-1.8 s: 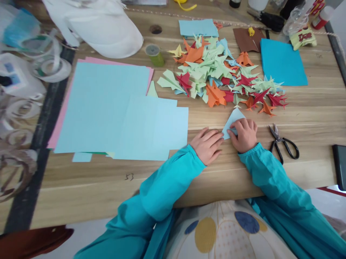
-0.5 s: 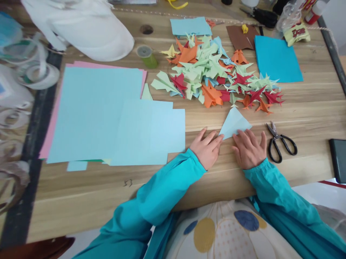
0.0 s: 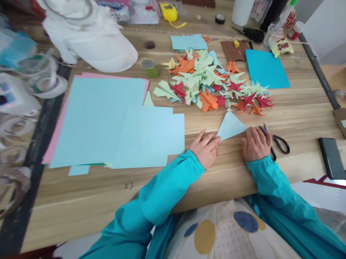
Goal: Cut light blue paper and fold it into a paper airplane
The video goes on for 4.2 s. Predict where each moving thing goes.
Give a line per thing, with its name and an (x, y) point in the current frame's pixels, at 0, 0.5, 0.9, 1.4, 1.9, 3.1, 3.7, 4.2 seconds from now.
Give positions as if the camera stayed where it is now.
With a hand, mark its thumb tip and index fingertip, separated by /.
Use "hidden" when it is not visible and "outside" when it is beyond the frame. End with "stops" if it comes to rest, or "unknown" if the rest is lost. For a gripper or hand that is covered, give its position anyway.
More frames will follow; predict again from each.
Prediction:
small folded light blue paper: (231, 126) (231, 126) (230, 127) (230, 128) (229, 129) (213, 134) stops
left hand: (216, 149)/(222, 143) (221, 149)/(223, 142) (222, 152)/(222, 143) (211, 151)/(219, 146) (212, 153)/(220, 147) (214, 171)/(218, 161) stops
right hand: (242, 140)/(245, 130) (224, 144)/(223, 141) (225, 141)/(226, 144) (233, 137)/(234, 141) (237, 134)/(236, 138) (216, 153)/(214, 134) (216, 150)/(213, 135) (222, 134)/(217, 127)

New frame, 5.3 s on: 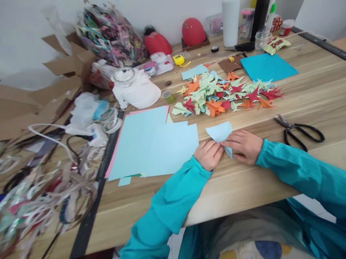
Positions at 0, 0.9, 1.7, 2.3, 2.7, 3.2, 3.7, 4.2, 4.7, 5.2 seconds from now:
left hand: (222, 150)/(224, 148) (224, 148)/(225, 145) (221, 147)/(224, 147) (219, 141)/(217, 144) (219, 139)/(216, 144) (219, 140)/(216, 145) (219, 140)/(216, 145) (219, 141)/(222, 133) stops
right hand: (234, 154)/(220, 144) (233, 153)/(227, 141) (233, 142)/(230, 141) (229, 137)/(232, 139) (228, 136)/(234, 139) (229, 136)/(234, 138) (228, 136)/(234, 138) (229, 136)/(234, 138) (228, 138)/(229, 135) (225, 147)/(222, 143)

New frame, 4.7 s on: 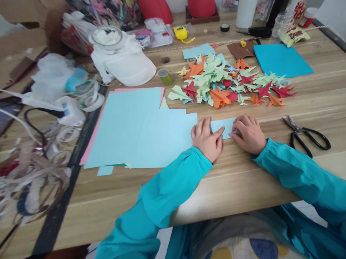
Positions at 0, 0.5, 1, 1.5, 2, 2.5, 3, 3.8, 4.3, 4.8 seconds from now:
left hand: (221, 137)/(225, 129) (221, 138)/(227, 129) (223, 136)/(227, 130) (223, 136)/(228, 130) (220, 138)/(225, 129) (220, 138)/(227, 129) (219, 138)/(225, 129) (221, 137)/(225, 133) (223, 138)/(227, 135) (227, 142)/(233, 137)
right hand: (230, 134)/(232, 131) (227, 144)/(224, 140) (228, 148)/(229, 139) (233, 143)/(233, 138) (234, 139)/(235, 141) (226, 145)/(223, 142) (235, 140)/(233, 143) (235, 135)/(232, 133) (232, 141)/(233, 141) (233, 141)/(233, 143)

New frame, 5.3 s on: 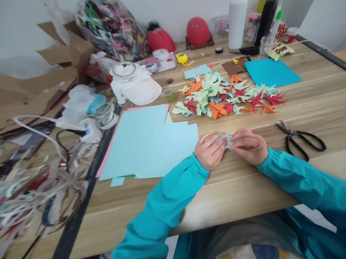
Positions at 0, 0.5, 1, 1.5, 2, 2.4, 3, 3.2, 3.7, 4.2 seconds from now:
left hand: (224, 149)/(229, 145) (225, 149)/(229, 146) (225, 149)/(228, 148) (224, 151)/(229, 150) (225, 150)/(230, 149) (226, 152)/(229, 152) (225, 152)/(228, 151) (223, 148)/(226, 147) (226, 150)/(230, 150) (226, 150)/(229, 151)

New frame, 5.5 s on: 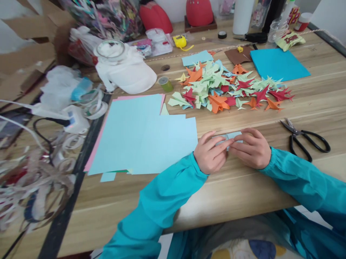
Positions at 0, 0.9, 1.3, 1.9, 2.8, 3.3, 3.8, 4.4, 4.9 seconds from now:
left hand: (227, 152)/(228, 154) (226, 149)/(231, 149) (223, 140)/(223, 138) (224, 139)/(223, 135) (224, 140)/(222, 137) (227, 148)/(225, 136) (227, 140)/(225, 143) (224, 139)/(226, 136) (224, 139)/(225, 137)
right hand: (235, 150)/(231, 152) (234, 149)/(230, 147) (235, 142)/(232, 133) (237, 141)/(234, 137) (236, 140)/(237, 142) (238, 138)/(235, 134) (242, 143)/(235, 146) (231, 145)/(233, 147) (231, 146)/(233, 149)

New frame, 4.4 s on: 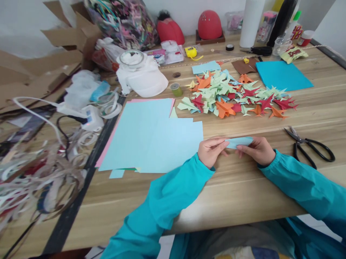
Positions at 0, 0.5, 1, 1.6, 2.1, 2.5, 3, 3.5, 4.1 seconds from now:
small folded light blue paper: (238, 143) (237, 143) (237, 151) (237, 157) (238, 156) (240, 161) (240, 160) (242, 151) (242, 148)
left hand: (230, 143)/(232, 140) (230, 142)/(230, 141) (234, 146)/(235, 149) (234, 148)/(234, 154) (238, 152)/(234, 152) (241, 156)/(232, 159) (242, 157)/(232, 164) (241, 153)/(234, 161) (239, 152)/(233, 156)
right hand: (237, 149)/(238, 151) (236, 149)/(238, 153) (237, 147)/(238, 150) (236, 152)/(234, 154) (237, 151)/(237, 155) (236, 152)/(240, 159) (237, 148)/(242, 158) (244, 138)/(243, 147) (241, 145)/(242, 143)

